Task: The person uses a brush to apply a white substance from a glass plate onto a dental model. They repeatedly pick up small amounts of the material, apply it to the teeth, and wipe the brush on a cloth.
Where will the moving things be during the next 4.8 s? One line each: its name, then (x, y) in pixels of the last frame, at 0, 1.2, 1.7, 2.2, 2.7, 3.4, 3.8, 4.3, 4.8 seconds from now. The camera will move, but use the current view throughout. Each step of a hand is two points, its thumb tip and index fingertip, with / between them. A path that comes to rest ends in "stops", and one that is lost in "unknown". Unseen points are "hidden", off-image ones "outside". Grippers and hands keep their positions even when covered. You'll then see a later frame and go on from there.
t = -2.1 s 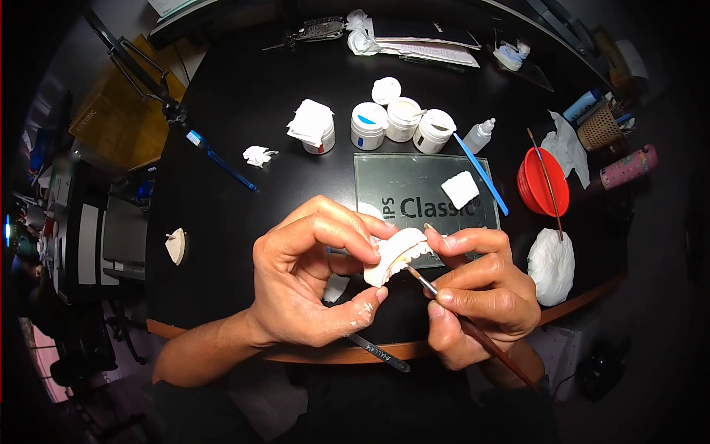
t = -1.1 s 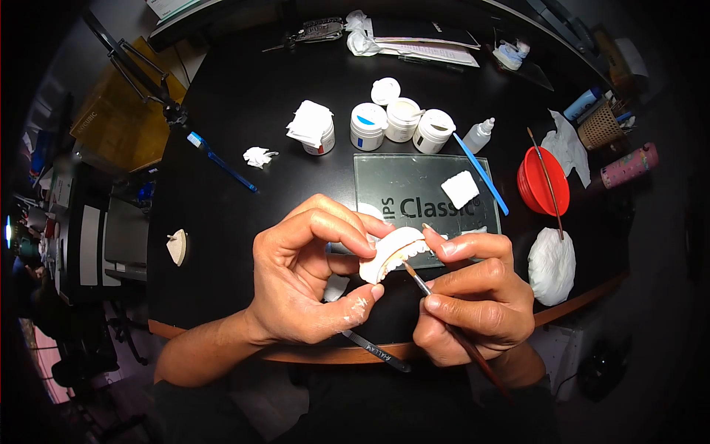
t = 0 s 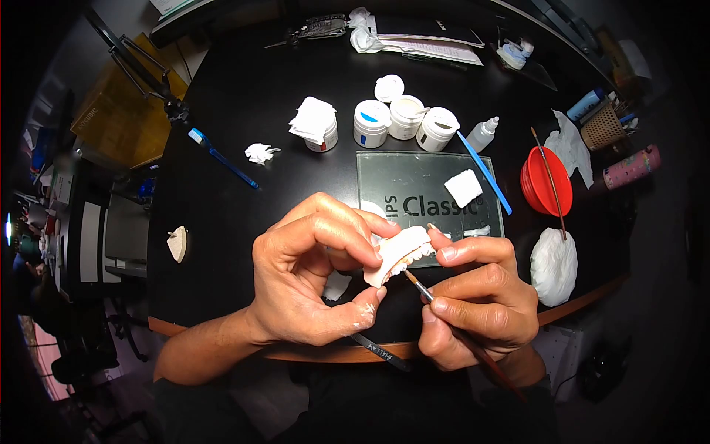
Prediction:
brush with red-brown handle and silver ferrule: (463, 333) (467, 333) (468, 332) (463, 332) (463, 335) (465, 334) (466, 338) (467, 337) (498, 312)
right hand: (423, 307)/(431, 304) (428, 309)/(437, 305) (427, 306)/(436, 303) (424, 307)/(430, 302) (423, 311)/(430, 305) (432, 310)/(438, 307) (426, 317)/(433, 312) (428, 314)/(438, 309) (447, 288)/(459, 285)

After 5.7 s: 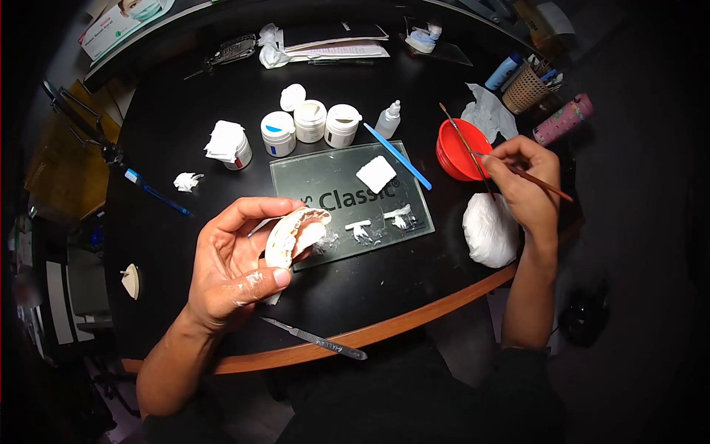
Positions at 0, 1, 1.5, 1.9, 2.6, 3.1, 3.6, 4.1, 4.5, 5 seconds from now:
white plaster dental model: (295, 235) (291, 241) (285, 237) (289, 240) (291, 242) (294, 236) (295, 245) stops
brush with red-brown handle and silver ferrule: (521, 174) (502, 253) (467, 246) (467, 246) (464, 245) (410, 234) (389, 245) stops
left hand: (284, 276)/(287, 204) (302, 276)/(290, 208) (294, 278)/(280, 209) (297, 286)/(284, 215) (297, 287)/(288, 217) (303, 275)/(289, 191) (303, 281)/(295, 196) (302, 283)/(293, 196) stops
right hand: (489, 156)/(492, 154) (485, 244)/(485, 233) (440, 234)/(438, 230) (440, 235)/(438, 233) (437, 234)/(436, 231) (384, 242)/(372, 227) (361, 254)/(350, 247) stops

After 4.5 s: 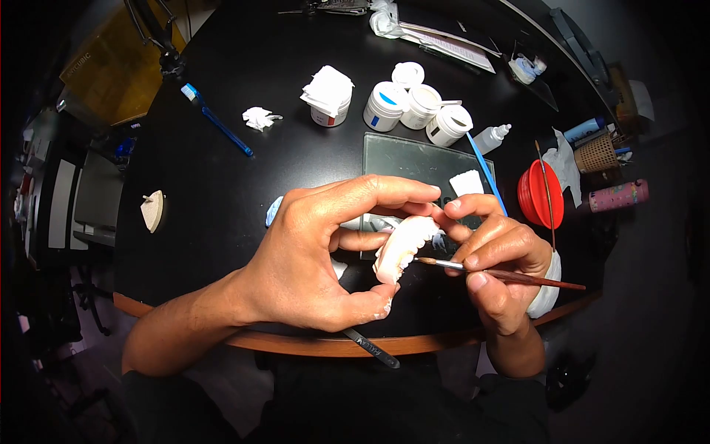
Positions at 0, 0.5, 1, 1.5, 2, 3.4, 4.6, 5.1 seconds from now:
white plaster dental model: (404, 246) (404, 248) (405, 249) (405, 251) (406, 252) hidden (403, 261) (402, 261)
right hand: (470, 273)/(468, 265) (465, 274)/(465, 267) (465, 276)/(464, 268) (464, 279)/(465, 271) (467, 279)/(468, 273) (470, 275)/(470, 265) (466, 278)/(465, 273) (463, 286)/(463, 279)

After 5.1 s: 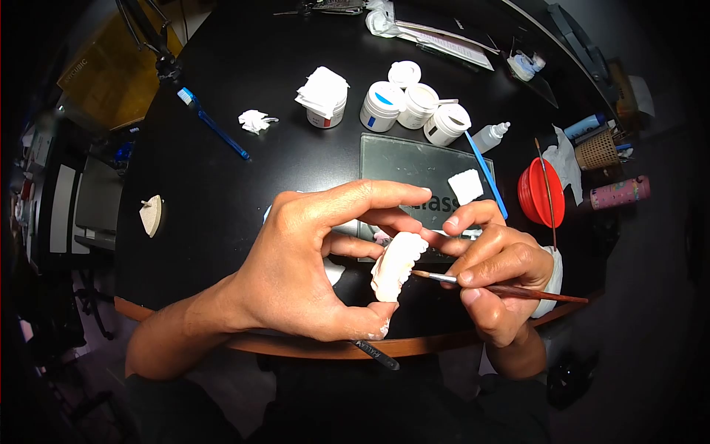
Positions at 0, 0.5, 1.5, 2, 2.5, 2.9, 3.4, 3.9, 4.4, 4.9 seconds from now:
brush with red-brown handle and silver ferrule: (500, 289) (498, 294) (496, 317) (496, 311) (508, 268) (507, 268) (508, 274) (499, 288) (497, 296) (495, 301)
left hand: (390, 305)/(419, 191) (390, 304)/(416, 191) (391, 297)/(428, 204) (391, 297)/(429, 210) (396, 309)/(424, 190) stops
right hand: (461, 288)/(460, 283) (456, 291)/(459, 281) (461, 305)/(459, 306) (460, 295)/(460, 296) (475, 275)/(472, 264) (472, 275)/(471, 267) (471, 276)/(471, 266) (460, 286)/(460, 280) (459, 291)/(459, 286) (455, 294)/(457, 289)

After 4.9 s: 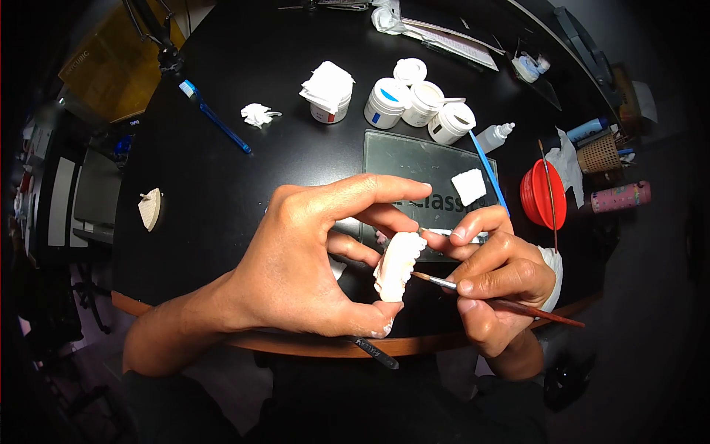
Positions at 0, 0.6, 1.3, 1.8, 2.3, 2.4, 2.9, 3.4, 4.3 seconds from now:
brush with red-brown handle and silver ferrule: (499, 302) (501, 300) (496, 291) (496, 295) (501, 292) (510, 284) (515, 297) (508, 294) (515, 283)
left hand: (392, 306)/(418, 187) (391, 300)/(425, 191) (383, 293)/(424, 197) (384, 293)/(425, 197) (387, 296)/(426, 199) (389, 295)/(429, 201) (402, 298)/(439, 212) (397, 290)/(438, 209) (401, 301)/(436, 204)
right hand: (459, 294)/(461, 289) (462, 295)/(462, 290) (457, 289)/(458, 284) (455, 293)/(456, 288) (465, 287)/(467, 284) (478, 282)/(482, 276) (477, 293)/(482, 291) (467, 289)/(465, 283) (481, 275)/(479, 273)

